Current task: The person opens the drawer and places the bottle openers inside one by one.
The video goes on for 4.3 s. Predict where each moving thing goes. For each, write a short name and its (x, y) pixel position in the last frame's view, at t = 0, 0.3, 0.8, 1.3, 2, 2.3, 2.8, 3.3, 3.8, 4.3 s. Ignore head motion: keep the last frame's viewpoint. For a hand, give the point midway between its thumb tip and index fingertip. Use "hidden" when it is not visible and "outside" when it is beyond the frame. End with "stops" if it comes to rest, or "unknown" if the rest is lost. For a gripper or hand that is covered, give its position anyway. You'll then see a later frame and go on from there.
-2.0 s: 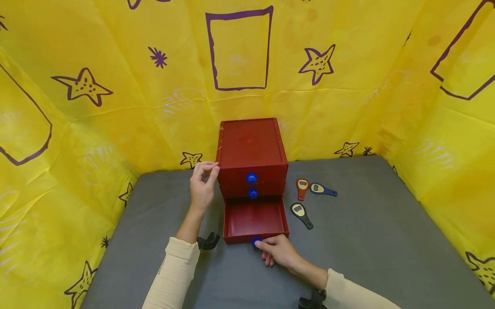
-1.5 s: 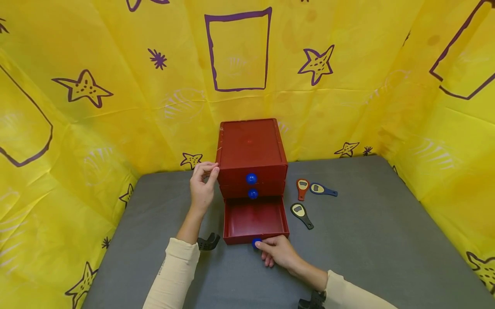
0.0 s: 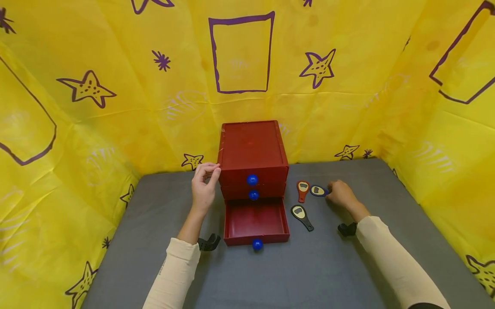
blue bottle opener: (322, 191) (322, 192) (322, 194) (327, 190) (326, 171) (322, 165) (314, 161) (302, 163) (284, 173) (263, 191)
right hand: (328, 197) (326, 196) (326, 200) (329, 196) (329, 177) (325, 171) (316, 167) (306, 170) (288, 180) (268, 200)

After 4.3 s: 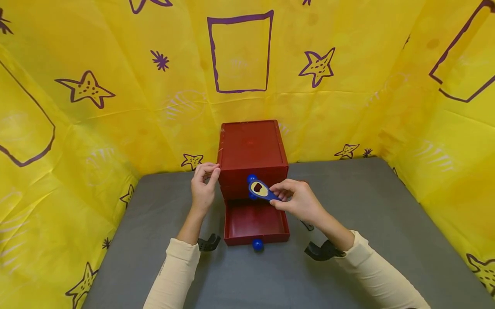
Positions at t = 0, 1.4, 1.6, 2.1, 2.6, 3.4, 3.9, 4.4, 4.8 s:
blue bottle opener: (263, 191) (245, 221) (244, 221) (239, 225) stops
black bottle opener: (308, 226) (308, 226) (308, 226) (308, 226) (308, 226) (308, 226) (299, 216) stops
right hand: (268, 200) (247, 228) (248, 227) (236, 223) (256, 215) (298, 210) (305, 229) stops

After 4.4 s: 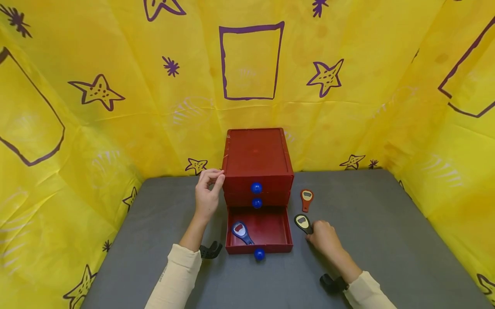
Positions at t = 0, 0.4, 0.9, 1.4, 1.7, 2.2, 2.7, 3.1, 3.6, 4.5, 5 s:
black bottle opener: (306, 226) (304, 225) (304, 225) (305, 225) (304, 222) (297, 219) (279, 223) (268, 225) (257, 226) (258, 231) (258, 231)
right hand: (309, 240) (307, 237) (308, 237) (308, 232) (307, 229) (301, 228) (284, 230) (271, 232) (260, 235) (279, 220) (302, 206)

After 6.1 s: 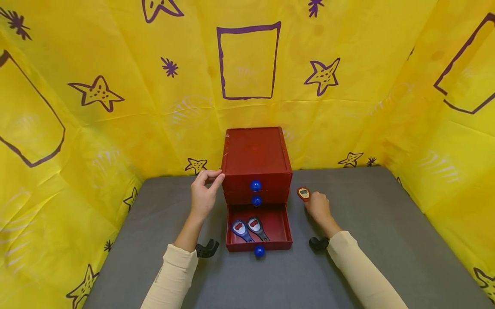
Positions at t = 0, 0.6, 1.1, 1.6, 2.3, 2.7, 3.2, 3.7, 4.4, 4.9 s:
red bottle opener: (305, 196) (307, 195) (310, 196) (311, 200) (295, 215) (281, 218) (273, 218) (271, 220) (274, 227) (274, 228)
right hand: (309, 205) (310, 204) (313, 203) (315, 208) (301, 224) (288, 226) (279, 228) (277, 228) (272, 229) (272, 235)

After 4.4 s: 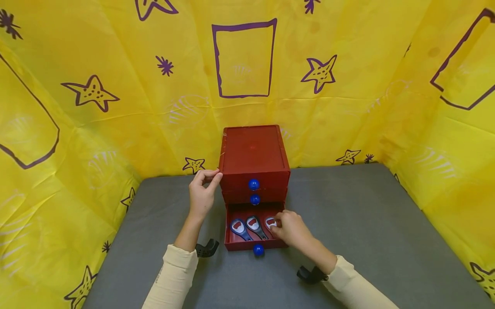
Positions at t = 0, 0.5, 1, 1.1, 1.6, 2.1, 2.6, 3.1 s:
red drawer with blue knob: (257, 234) (257, 234) (257, 234) (257, 234) (258, 234) (255, 228) (255, 216) (254, 208)
blue bottle opener: (241, 229) (241, 229) (241, 229) (241, 229) (241, 229) (240, 223) (242, 212) hidden
black bottle opener: (256, 227) (256, 227) (256, 227) (256, 227) (256, 227) (255, 222) (256, 212) hidden
red bottle opener: (272, 226) (272, 227) (272, 227) (272, 227) (272, 227) (271, 221) (270, 211) hidden
right hand: (270, 228) (270, 234) (264, 255) (264, 260) (256, 263) (251, 253) (250, 232) (250, 220)

